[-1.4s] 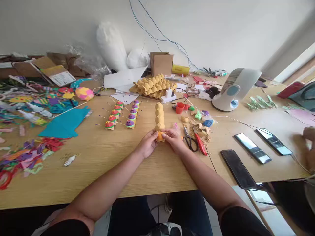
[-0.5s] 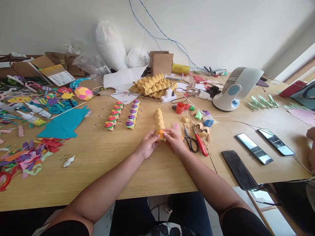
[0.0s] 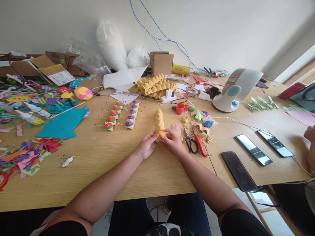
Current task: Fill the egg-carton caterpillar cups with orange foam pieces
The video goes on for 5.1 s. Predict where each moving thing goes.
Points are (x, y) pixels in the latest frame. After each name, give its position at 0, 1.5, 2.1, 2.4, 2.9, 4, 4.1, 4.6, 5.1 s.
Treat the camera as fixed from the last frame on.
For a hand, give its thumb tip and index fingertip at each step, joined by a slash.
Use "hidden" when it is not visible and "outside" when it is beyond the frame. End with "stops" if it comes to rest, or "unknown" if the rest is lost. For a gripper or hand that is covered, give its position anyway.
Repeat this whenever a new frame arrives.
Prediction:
yellow egg-carton strip: (159, 124) (159, 123) (160, 123) (161, 124) (164, 123) (159, 131) stops
left hand: (159, 134)/(160, 130) (160, 137)/(159, 127) (160, 137)/(159, 126) (158, 135)/(159, 127) (153, 131)/(152, 127) (157, 135)/(159, 131) stops
right hand: (160, 136)/(161, 132) (162, 135)/(161, 129) (163, 135)/(161, 129) (164, 134)/(162, 129) (159, 139)/(161, 132) (168, 138)/(163, 133) (167, 137)/(163, 133) (187, 118)/(184, 115) (194, 114)/(193, 114)

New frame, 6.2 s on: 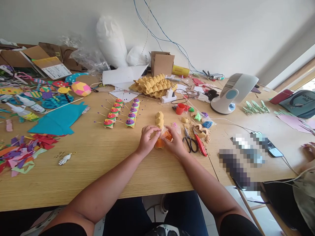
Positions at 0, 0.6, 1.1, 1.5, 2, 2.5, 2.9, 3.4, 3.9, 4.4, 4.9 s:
left hand: (159, 132)/(160, 131) (159, 133)/(161, 135) (160, 135)/(161, 135) (161, 134)/(162, 135) (163, 137)/(165, 137) (160, 134)/(160, 135) (160, 132)/(158, 134) (161, 134)/(161, 132) (164, 136)/(164, 132) (163, 136)/(163, 134) (164, 139)/(166, 136)
right hand: (162, 137)/(164, 127) (159, 141)/(161, 128) (161, 141)/(162, 128) (162, 140)/(162, 127) (162, 138)/(166, 141) (163, 136)/(164, 142) (163, 138)/(165, 125) (165, 135)/(164, 131) (164, 136)/(165, 138) (164, 139)/(164, 138) (166, 137)/(165, 134)

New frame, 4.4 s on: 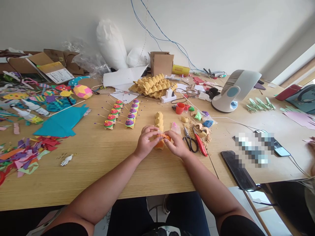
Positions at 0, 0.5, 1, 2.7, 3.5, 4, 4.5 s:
small plastic bag of orange foam clay: (166, 137) (169, 137) (169, 136) (171, 132) (168, 134) (166, 137) (165, 138)
small orange foam clay piece: hidden hidden hidden (147, 130) (149, 137) (152, 139) hidden
left hand: (162, 136)/(162, 134) (163, 139)/(164, 136) (161, 138)/(162, 138) (152, 129)/(151, 128) (150, 134)/(151, 135) (162, 139)/(162, 135) (162, 139)/(165, 136)
right hand: (163, 139)/(163, 138) (164, 138)/(164, 134) (164, 136)/(165, 134) (167, 132)/(166, 127) (164, 136)/(165, 132) (169, 134)/(162, 132) (165, 136)/(161, 134)

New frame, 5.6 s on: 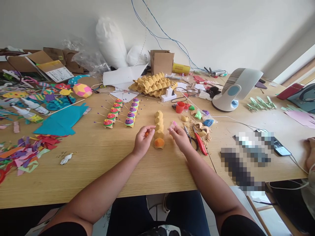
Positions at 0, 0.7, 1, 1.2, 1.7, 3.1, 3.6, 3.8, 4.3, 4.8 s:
small plastic bag of orange foam clay: (173, 131) (165, 138) (165, 138) (165, 138) (164, 139) (181, 133) stops
small orange foam clay piece: (146, 134) hidden hidden hidden hidden (160, 139) stops
left hand: (154, 130)/(155, 128) (162, 137)/(160, 140) (162, 136)/(161, 138) (162, 136)/(162, 136) (161, 136)/(161, 137) (164, 140)/(165, 133) (163, 138)/(165, 132) (163, 138)/(165, 134) (164, 139)/(164, 137) (163, 139)/(164, 134)
right hand: (168, 128)/(170, 133) (165, 133)/(166, 135) (165, 133)/(165, 134) (165, 133)/(166, 134) (165, 133)/(164, 136) (163, 135)/(163, 141) (161, 139)/(162, 138) (162, 138)/(162, 139) (166, 135)/(164, 141) (164, 136)/(163, 141)

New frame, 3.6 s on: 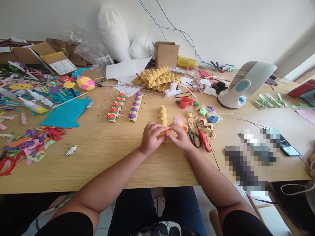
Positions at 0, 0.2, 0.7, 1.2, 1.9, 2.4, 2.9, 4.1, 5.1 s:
right hand: (165, 134)/(166, 133) (166, 133)/(166, 134) (171, 130)/(167, 136) (168, 131)/(166, 137) (165, 133)/(165, 136) (166, 132)/(164, 135) (167, 129)/(167, 135) (168, 128)/(167, 134) (170, 126)/(169, 136)

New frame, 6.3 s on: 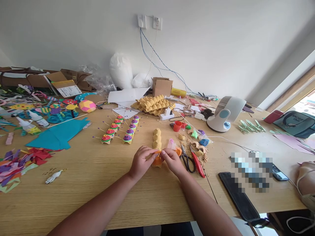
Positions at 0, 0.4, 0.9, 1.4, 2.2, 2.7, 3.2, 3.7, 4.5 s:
left hand: (157, 153)/(159, 151) (157, 153)/(159, 150) (154, 149)/(155, 145) stops
right hand: (161, 151)/(160, 159) (160, 152)/(159, 155) (161, 150)/(161, 151) (160, 152)/(159, 151) (159, 151)/(160, 152) (159, 151)/(160, 152) (158, 152)/(160, 153) (159, 150)/(161, 147) (161, 152)/(163, 149)

